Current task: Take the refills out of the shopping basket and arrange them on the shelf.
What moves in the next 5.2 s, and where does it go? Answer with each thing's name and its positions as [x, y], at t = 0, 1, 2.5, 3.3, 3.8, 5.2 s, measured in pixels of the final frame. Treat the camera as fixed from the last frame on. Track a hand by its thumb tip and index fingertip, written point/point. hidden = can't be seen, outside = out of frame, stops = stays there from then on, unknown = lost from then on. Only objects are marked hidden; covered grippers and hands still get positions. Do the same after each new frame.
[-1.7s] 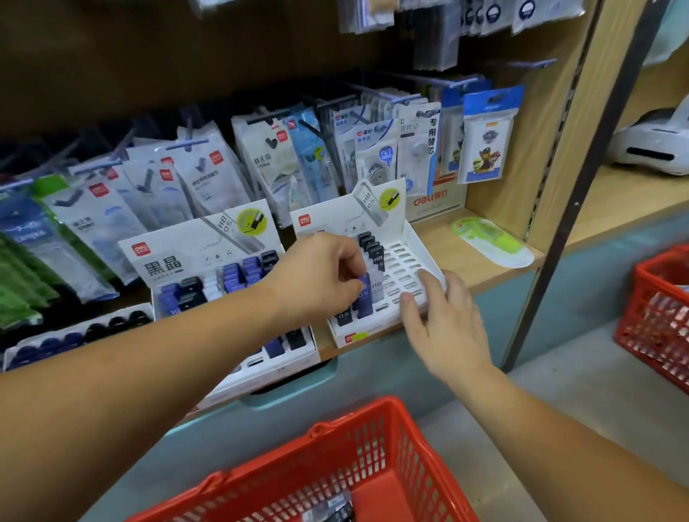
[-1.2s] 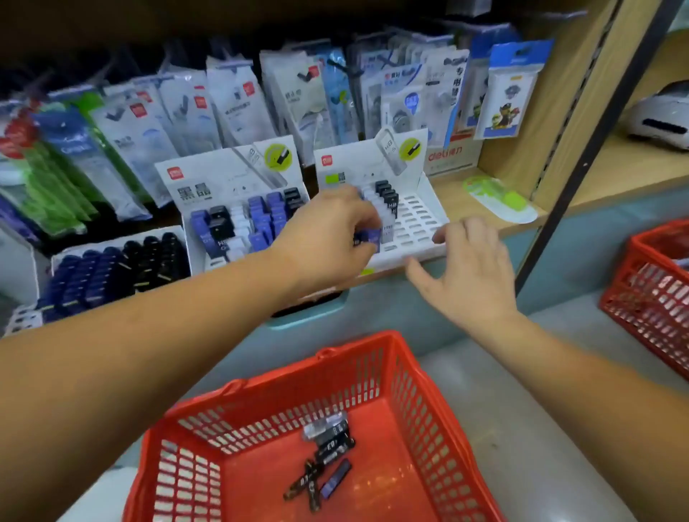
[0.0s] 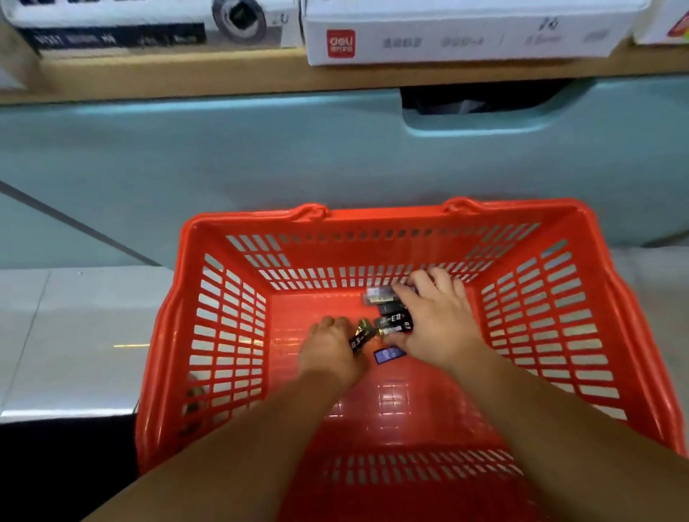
blue HB lead refill case: [389, 354] [384, 338] [413, 352] hidden hidden hidden
black HB lead refill case: [392, 308] [390, 334] [424, 366] hidden hidden hidden
clear lead refill case: [380, 299] [392, 312] [409, 293] outside outside outside
white-capped lead refill case: [380, 293] [387, 307] [404, 284] outside outside outside
slim black 2B refill tube: [364, 333] [331, 345] [332, 350] hidden hidden hidden
slim black 2B refill tube: [356, 341] [318, 343] [307, 351] hidden hidden hidden
left hand: [364, 357]/[350, 335] [331, 347]/[336, 354] [337, 350]/[342, 348] unknown
right hand: [379, 336]/[393, 283] [377, 352]/[394, 314] [381, 332]/[385, 323] unknown

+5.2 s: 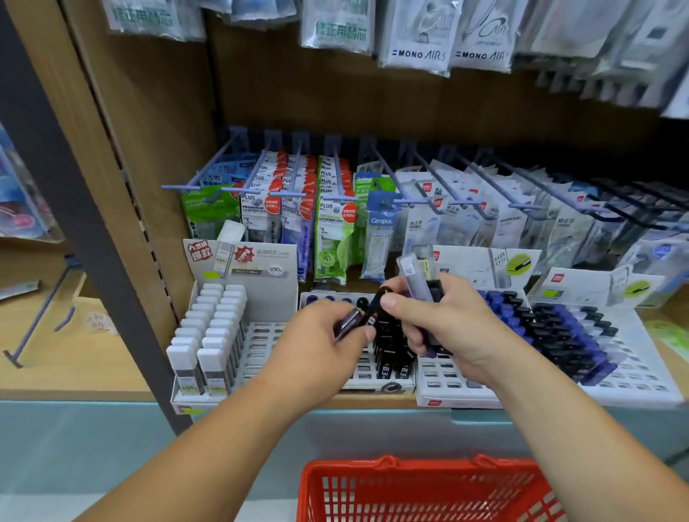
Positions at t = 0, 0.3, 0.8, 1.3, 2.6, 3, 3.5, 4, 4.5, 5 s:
blue HB lead refill case: [428, 342] hidden hidden hidden hidden [471, 377] [457, 362] [450, 396] [474, 343] hidden
black HB lead refill case: hidden hidden hidden hidden [486, 395] [501, 415] [503, 407] [505, 400] [506, 393] hidden
clear lead refill case: [415, 280] [408, 285] [380, 305] [368, 316] [467, 342] [481, 358] [479, 372] [483, 401] [493, 338] [431, 304]
white-capped lead refill case: [426, 267] [421, 272] [391, 290] [372, 304] [460, 319] [471, 330] [466, 334] [456, 360] [416, 326] [370, 339]
slim black 2B refill tube: [376, 306] [379, 324] [376, 340] hidden hidden hidden hidden hidden hidden hidden
slim black 2B refill tube: [349, 323] [338, 326] [321, 332] [319, 326] [351, 329] [352, 331] [351, 333] hidden hidden hidden
left hand: [371, 326]/[351, 344] [324, 324]/[324, 326] [314, 335]/[321, 315] [297, 333]/[306, 307] [370, 324]/[377, 318] [366, 328]/[375, 322] [367, 329]/[375, 324] [433, 323]/[442, 340] [371, 316]/[386, 311] [346, 351]/[350, 381]
right hand: [384, 297]/[388, 294] [386, 297]/[393, 289] [364, 318]/[375, 313] [362, 326]/[372, 322] [421, 342]/[431, 349] [439, 343]/[431, 359] [433, 380]/[442, 376] [435, 422]/[431, 406] [450, 337]/[440, 334] [394, 318]/[397, 311]

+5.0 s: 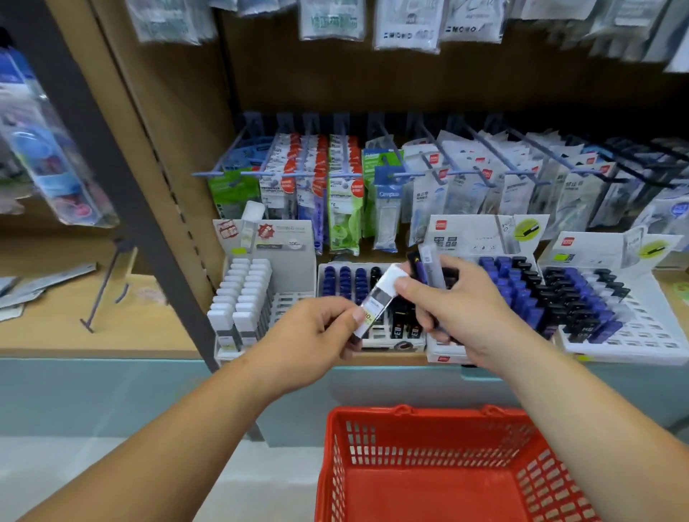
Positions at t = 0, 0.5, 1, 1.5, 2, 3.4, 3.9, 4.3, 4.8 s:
blue HB lead refill case: hidden hidden hidden hidden hidden [438, 325] [425, 310] [431, 311] [435, 306]
clear lead refill case: [433, 268] [321, 269] [292, 244] [296, 252] [283, 250] [423, 305] [437, 299] [444, 300] [451, 296]
white-capped lead refill case: [378, 300] [297, 299] [284, 271] [289, 271] [277, 274] [284, 274] stops
slim black 2B refill tube: hidden hidden hidden hidden hidden [358, 311] [377, 305] [377, 313] [378, 311]
left hand: [357, 311]/[362, 336] [244, 350]/[243, 365] [229, 312]/[238, 301] [230, 310]/[241, 300] [234, 302]/[244, 291] [350, 295]/[352, 280] [371, 296]/[375, 285] [378, 299]/[384, 293] [374, 297]/[387, 295]
right hand: [399, 282]/[402, 275] [302, 282]/[310, 281] [282, 253]/[286, 235] [292, 260]/[289, 239] [273, 271]/[280, 266] [406, 310]/[402, 306] [418, 300]/[403, 309] [428, 301]/[408, 307] [433, 306]/[410, 303]

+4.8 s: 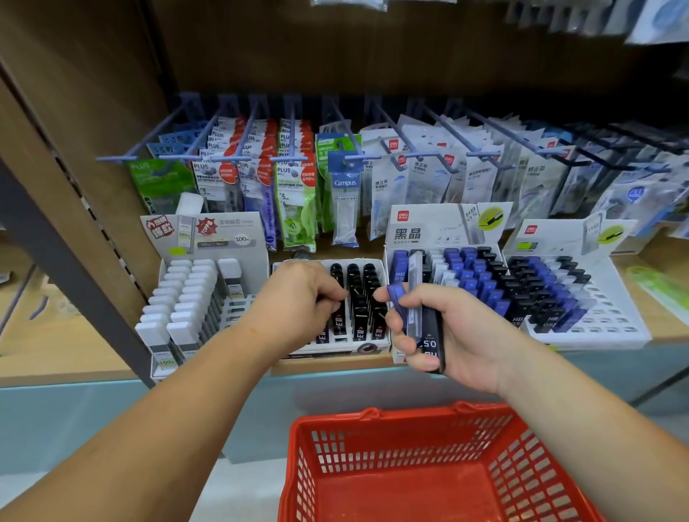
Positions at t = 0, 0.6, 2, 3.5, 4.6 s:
blue HB lead refill case: [398, 303] [411, 281] [423, 290] [459, 290] [503, 309]
black HB lead refill case: [432, 334] [417, 316] [385, 309] [420, 318] [394, 296]
clear lead refill case: [415, 293] [436, 258] [429, 275] [465, 273] [448, 312]
left hand: [333, 297]/[348, 294] [412, 320]/[391, 317] [317, 306]/[313, 295] [396, 315]/[413, 302] [427, 295]/[418, 327]
right hand: [395, 304]/[372, 302] [406, 254]/[388, 270] [391, 291]/[404, 303] [425, 288]/[425, 295] [474, 314]/[468, 316]

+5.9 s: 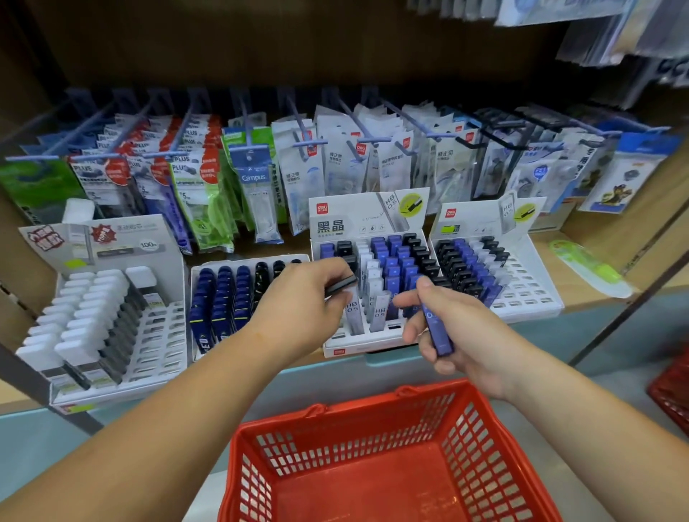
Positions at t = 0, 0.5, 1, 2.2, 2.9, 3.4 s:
blue HB lead refill case: [436, 328] [445, 313] [544, 337] [524, 274] hidden hidden
black HB lead refill case: [340, 285] [378, 296] [493, 336] [506, 249] [528, 247] [511, 268]
clear lead refill case: [353, 312] [384, 314] hidden hidden hidden hidden
left hand: [346, 292]/[347, 290] [382, 276]/[381, 291] [504, 352]/[504, 331] [492, 244]/[496, 229] [520, 238]/[524, 228] [504, 255]/[515, 254]
right hand: [417, 281]/[395, 304] [432, 323]/[413, 313] [538, 366]/[533, 365] [527, 281]/[532, 276] [513, 294]/[525, 290] [517, 280]/[528, 253]

